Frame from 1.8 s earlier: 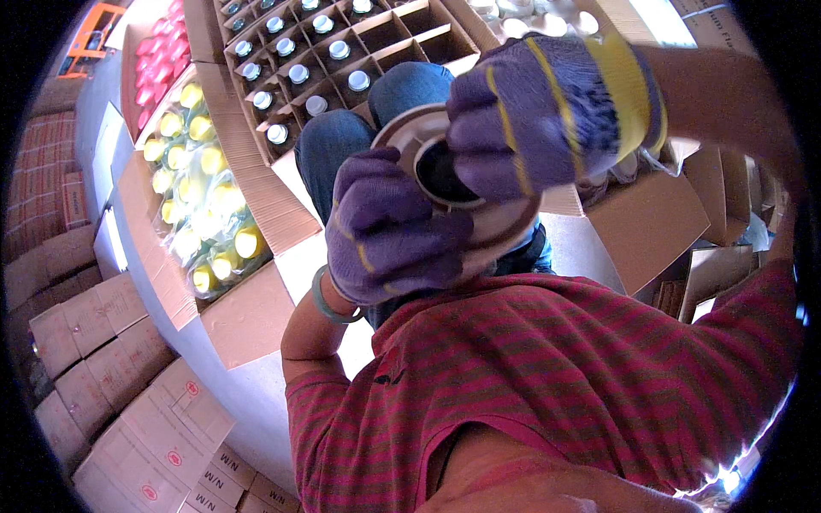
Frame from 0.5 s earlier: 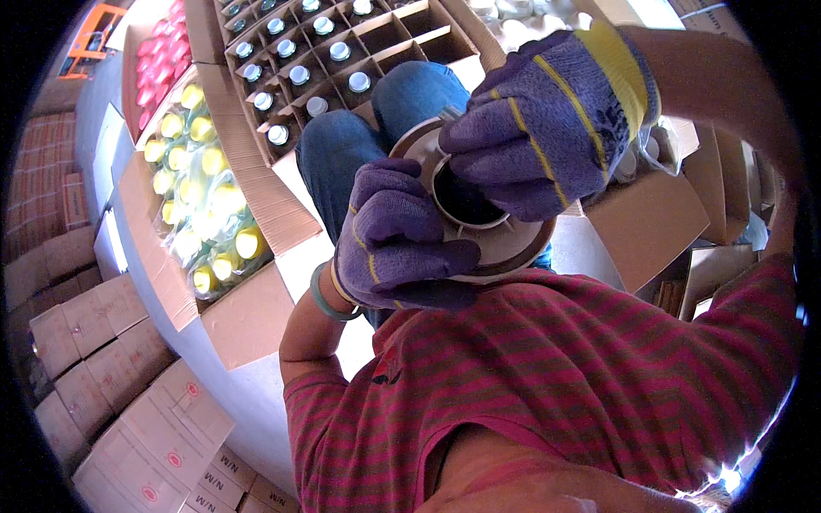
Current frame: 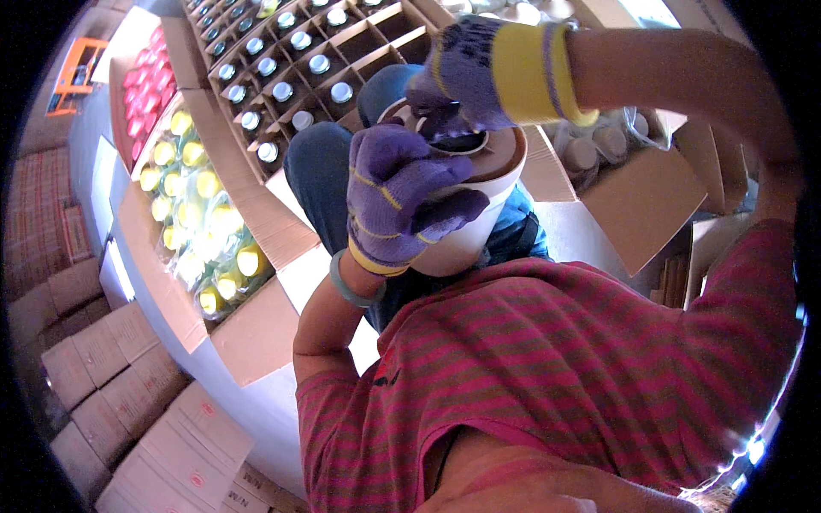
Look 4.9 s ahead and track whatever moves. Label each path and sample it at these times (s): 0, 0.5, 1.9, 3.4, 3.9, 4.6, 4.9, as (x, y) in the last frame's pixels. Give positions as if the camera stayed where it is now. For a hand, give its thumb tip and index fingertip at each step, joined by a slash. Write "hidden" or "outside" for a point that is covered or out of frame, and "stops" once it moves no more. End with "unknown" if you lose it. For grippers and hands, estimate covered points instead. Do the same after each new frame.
cream vacuum flask: (452, 199) (421, 171) (388, 162) (355, 155) (318, 149) (634, 70) (603, 92)
clear plastic bag: hidden (505, 59) (363, 25) (337, 126) (306, 130) (626, 74) (598, 95)
slim metal tool: (421, 123) (502, 81) (509, 82) stops
left hand: (471, 208)/(465, 171) (422, 198)/(401, 161) (337, 25)/(317, 7) (415, 276)/(375, 249) (352, 246)/(326, 243) (357, 204)/(333, 164) (304, 175)/(285, 153)
right hand: (437, 120)/(430, 102) (500, 77)/(506, 72) outside (448, 183)/(428, 162) (373, 180)/(369, 154) (624, 82)/(625, 83) (606, 100)/(603, 102)

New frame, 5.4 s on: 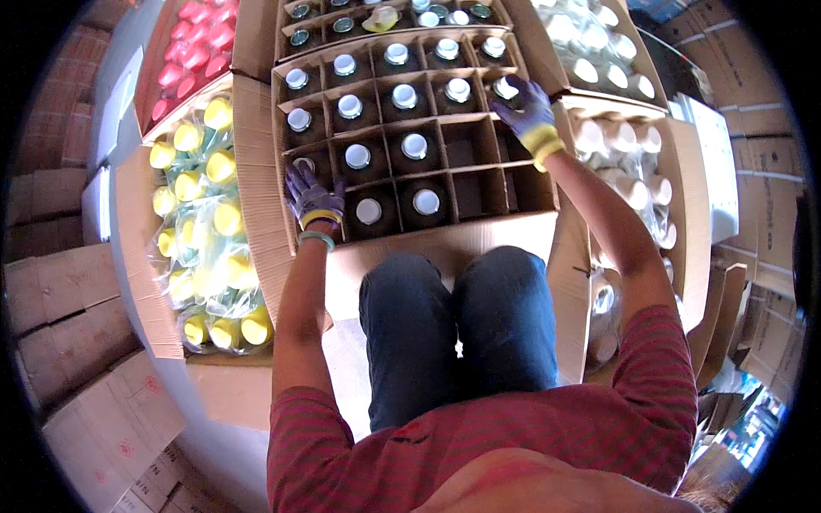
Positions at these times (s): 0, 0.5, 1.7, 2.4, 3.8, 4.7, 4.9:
partly eaten pear: (381, 19) hidden (380, 295) (396, 2) (394, 10) stops
beige flask cup cap: (603, 264) (603, 264) (603, 264) (603, 264) (603, 264) (603, 264) (604, 244)
left hand: (343, 179)/(301, 161) (354, 187)/(305, 161) (357, 187)/(310, 162) (356, 184)/(308, 156) (337, 175)/(305, 153) (274, 299)/(240, 301) (276, 301)/(242, 305)
right hand: (498, 101)/(514, 78) (385, 32)/outside (378, 300)/(272, 292) (387, 4)/outside (511, 227)/(513, 207) (607, 269)/(631, 255) (610, 245)/(626, 231)

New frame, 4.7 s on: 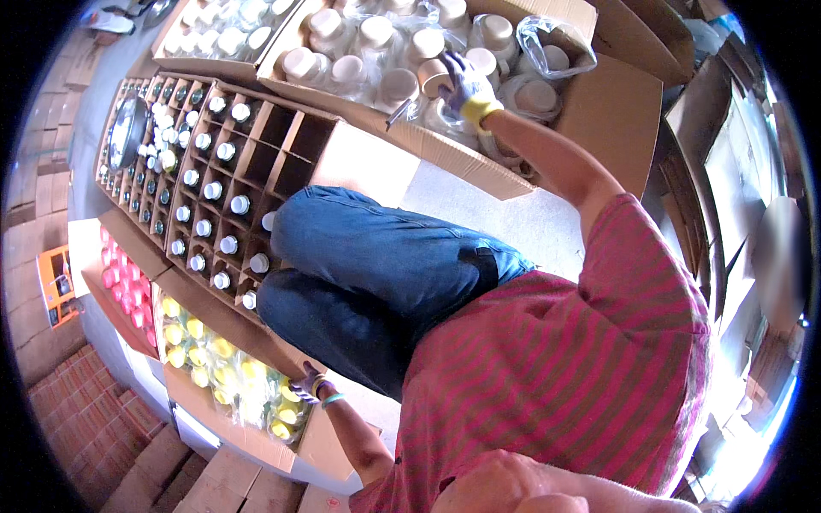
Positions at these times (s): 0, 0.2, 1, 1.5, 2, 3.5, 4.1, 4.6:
beige flask cup cap: (432, 77) (439, 75) (511, 166) (511, 175) (523, 217) (471, 102) (460, 98) (454, 110)
left hand: (302, 360)/(287, 382) (301, 360)/(290, 383) (470, 136)/(461, 106) (463, 135)/(455, 127) (458, 106)/(446, 92) (436, 85)/(436, 78) (436, 104)/(434, 106) (422, 75)/(420, 76)
right hand: (443, 89)/(440, 57) (439, 70)/(435, 47) (519, 177)/(534, 138) (520, 190)/(529, 162) (525, 238)/(521, 191) (493, 85)/(483, 85) (459, 116)/(460, 76) (474, 103)/(468, 81)

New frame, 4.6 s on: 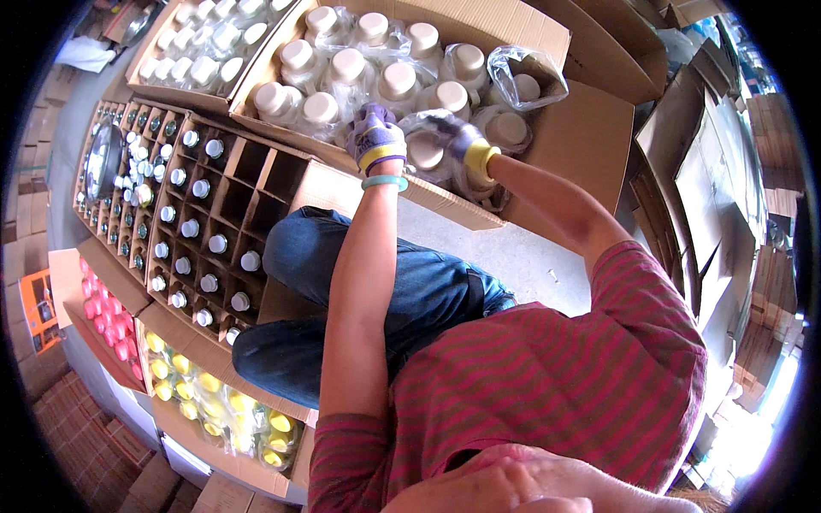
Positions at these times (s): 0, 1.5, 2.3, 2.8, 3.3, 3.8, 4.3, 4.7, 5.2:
cream vacuum flask: (368, 126) (237, 419) (231, 376) (232, 410) (250, 341) (282, 370) (318, 396) (307, 400) (318, 391)
clear plastic bag: (354, 133) (287, 379) (280, 360) (275, 397) (305, 362) (200, 339) (219, 369) (358, 302) (426, 356)
round beige flask base: hidden hidden hidden hidden hidden hidden (272, 376) (259, 397) (254, 395)
beige flask cup cap: hidden (208, 419) (183, 347) (182, 391) (202, 284) (395, 359) hidden hidden hidden
left hand: (388, 115)/(387, 116) (289, 448)/(197, 389) (294, 403)/(214, 389) (300, 395)/(237, 388) (311, 368)/(251, 378) (241, 372)/(217, 357) (209, 388)/(192, 352) (254, 442)/(255, 412) (236, 399)/(247, 368)
right hand: (440, 137)/(434, 115) (288, 385)/(223, 323) (281, 347)/(245, 322) (299, 419)/(205, 374) (280, 474)/(179, 467) (428, 369)/(415, 382) (246, 350)/(219, 348) (361, 307)/(343, 307) (277, 412)/(249, 398)

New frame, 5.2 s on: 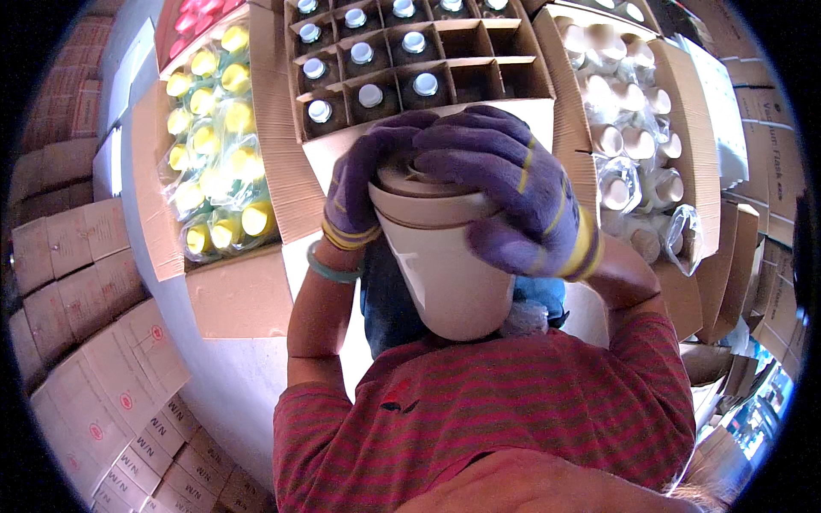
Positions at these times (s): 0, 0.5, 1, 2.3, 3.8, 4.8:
cream vacuum flask: (446, 244) (447, 234) (447, 234) (447, 234) (453, 240) (458, 232)
round beige flask base: (430, 173) (449, 164) (449, 164) (449, 164) (447, 166) (459, 167)
left hand: (372, 149)/(418, 142) (176, 304)/(170, 196) (188, 421)/(96, 307) (156, 261)/(135, 192) (369, 141)/(396, 94) (470, 124)/(508, 128)
right hand: (472, 222)/(449, 169) (654, 91)/(616, 50) (572, 76)/(547, 34) (652, 88)/(620, 39) (485, 244)/(467, 149) (450, 288)/(420, 213)

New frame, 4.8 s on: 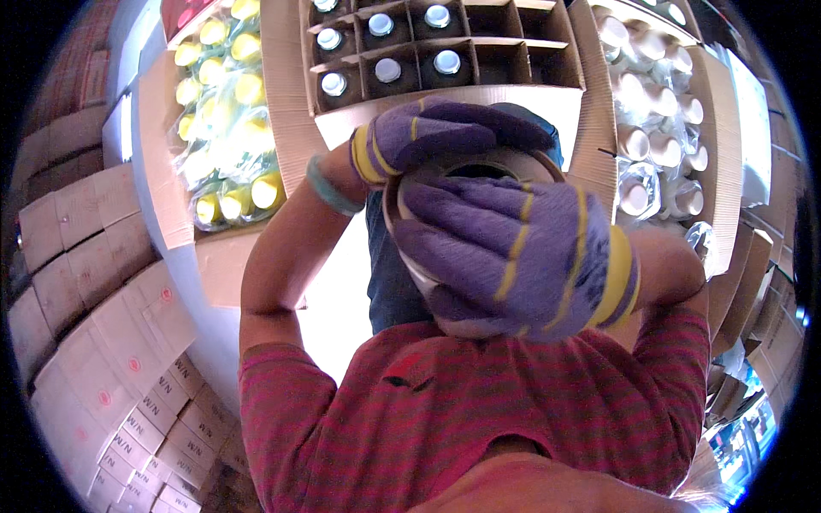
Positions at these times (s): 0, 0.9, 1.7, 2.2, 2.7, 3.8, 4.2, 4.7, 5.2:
cream vacuum flask: (468, 237) (468, 241) (468, 241) (468, 241) (468, 241) (476, 255) (479, 247) (517, 249) (552, 189)
round beige flask base: (475, 186) (478, 186) (480, 138) (429, 97) (351, 71) stops
silver glass flask liner: (446, 64) (446, 64) (446, 64) (444, 68) (442, 72) (467, 196) (456, 175) hidden hidden
left hand: (492, 138)/(533, 140) (439, 255)/(464, 204) (469, 333)/(503, 281) (404, 127)/(405, 77) (345, 78)/(345, 69) (438, 257)/(415, 116) (485, 287)/(419, 156) (492, 329)/(460, 228) (362, 285)/(324, 227)
right hand: (450, 311)/(428, 233) (571, 135)/(536, 100) (552, 127)/(524, 81) (472, 88)/(440, 62) (452, 80)/(433, 50) (493, 207)/(456, 91) (485, 198)/(481, 130) (566, 273)/(563, 182) (646, 232)/(630, 201)

